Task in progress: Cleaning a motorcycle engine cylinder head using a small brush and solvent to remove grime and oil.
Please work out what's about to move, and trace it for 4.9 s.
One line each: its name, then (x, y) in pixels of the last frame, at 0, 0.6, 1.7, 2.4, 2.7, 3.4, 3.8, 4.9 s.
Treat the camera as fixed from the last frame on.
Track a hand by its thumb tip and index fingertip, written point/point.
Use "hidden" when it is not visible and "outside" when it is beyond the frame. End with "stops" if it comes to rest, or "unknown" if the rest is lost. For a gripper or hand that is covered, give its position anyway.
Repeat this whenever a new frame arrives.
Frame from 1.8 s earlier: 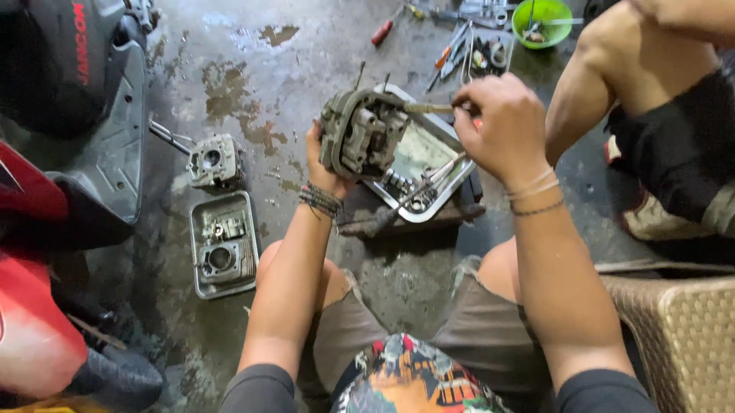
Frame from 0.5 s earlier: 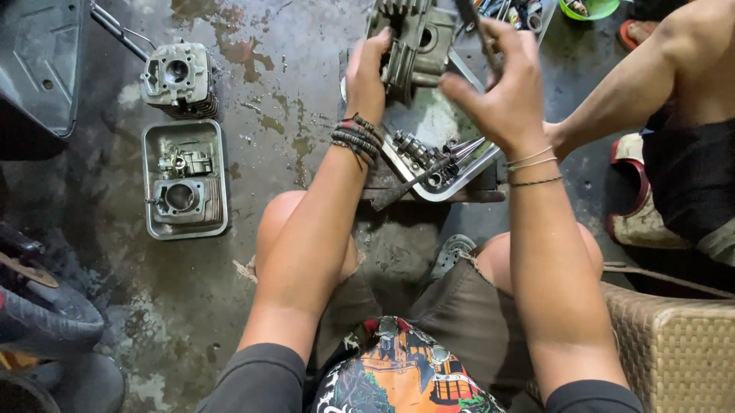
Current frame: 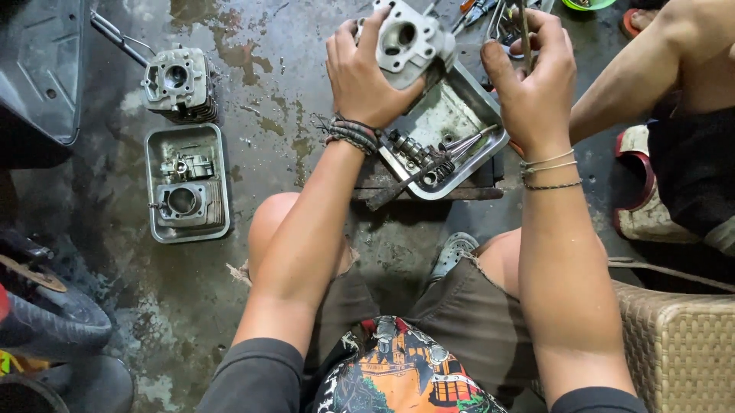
grey metal cylinder head: (405, 46) (410, 67) (416, 73) (405, 73) (398, 64) (415, 75) stops
small cleaning brush: (525, 32) (537, 39) (449, 77) (428, 45) (397, 73) (477, 59) (449, 73) (430, 94)
left hand: (425, 71)/(386, 8) (418, 104)/(407, 29) (428, 119)/(388, 23) (423, 115)/(356, 24) (422, 113)/(353, 27) (427, 120)/(359, 23) (426, 121)/(363, 23) (423, 121)/(365, 24)
right hand: (487, 46)/(514, 18) (495, 44)/(529, 17) (472, 99)/(451, 80) (437, 67)/(418, 47) (413, 86)/(391, 73) (493, 82)/(475, 55) (469, 96)/(449, 74) (451, 108)/(433, 91)

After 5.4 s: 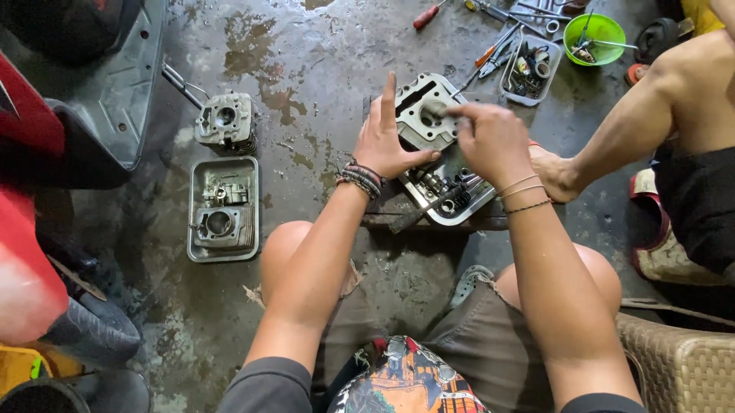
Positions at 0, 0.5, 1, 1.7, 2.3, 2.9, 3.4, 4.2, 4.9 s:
small cleaning brush: (449, 111) (460, 103) (444, 123) (442, 123) (454, 113) (439, 124) (466, 105) (443, 120) (446, 121)
right hand: (466, 124)/(450, 114) (473, 118)/(463, 103) (464, 132)/(443, 123) (460, 136)/(442, 124) (464, 126)/(451, 115) (456, 134)/(441, 122) (476, 119)/(461, 103) (463, 129)/(449, 119) (468, 129)/(453, 121)

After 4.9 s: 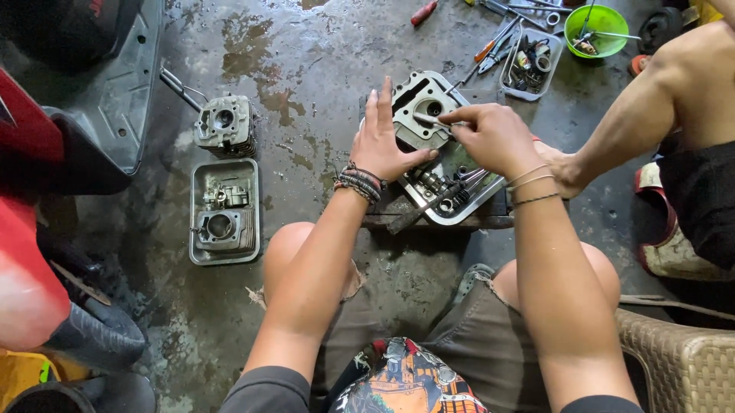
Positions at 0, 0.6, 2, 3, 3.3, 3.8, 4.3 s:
small cleaning brush: (439, 123) (454, 101) (447, 117) (444, 116) (447, 106) (441, 118) (445, 123)
right hand: (462, 130)/(446, 122) (468, 114)/(456, 100) (463, 126)/(450, 118) (454, 128)/(443, 118) (458, 121)/(446, 108) (457, 130)/(445, 121) (462, 132)/(449, 123)

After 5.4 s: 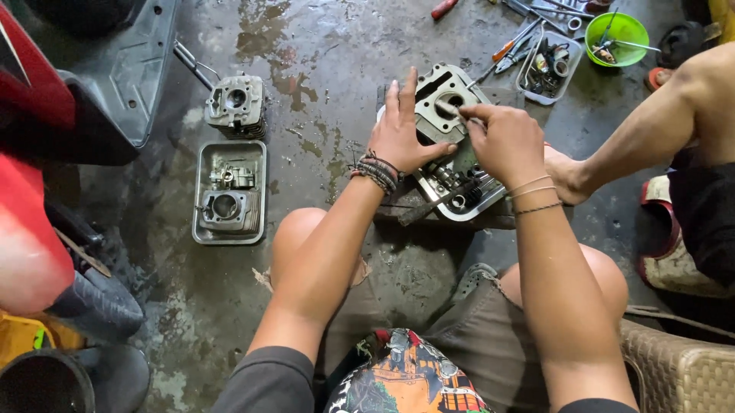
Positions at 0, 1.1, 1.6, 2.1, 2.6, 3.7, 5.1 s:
small cleaning brush: (462, 114) (468, 107) (460, 115) (476, 103) (463, 108) (466, 104) (450, 120)
right hand: (473, 126)/(466, 114) (482, 122)/(475, 106) (474, 128)/(465, 114) (484, 115)/(482, 103) (480, 123)/(471, 109) (481, 121)/(467, 104) (470, 133)/(450, 121)

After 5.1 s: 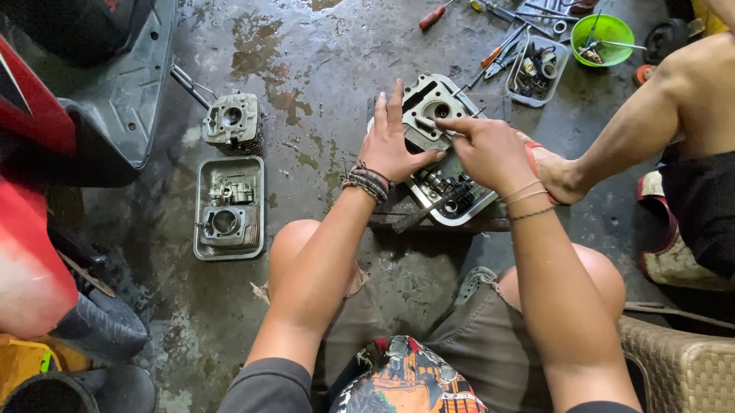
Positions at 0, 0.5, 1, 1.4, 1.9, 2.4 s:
small cleaning brush: (440, 127) (463, 103) (455, 95) (464, 101) (474, 90) (480, 96)
right hand: (460, 139)/(440, 128) (477, 121)/(465, 103) (468, 117)/(453, 95) (481, 117)/(466, 95) (489, 106)/(477, 88) (494, 112)/(484, 94)

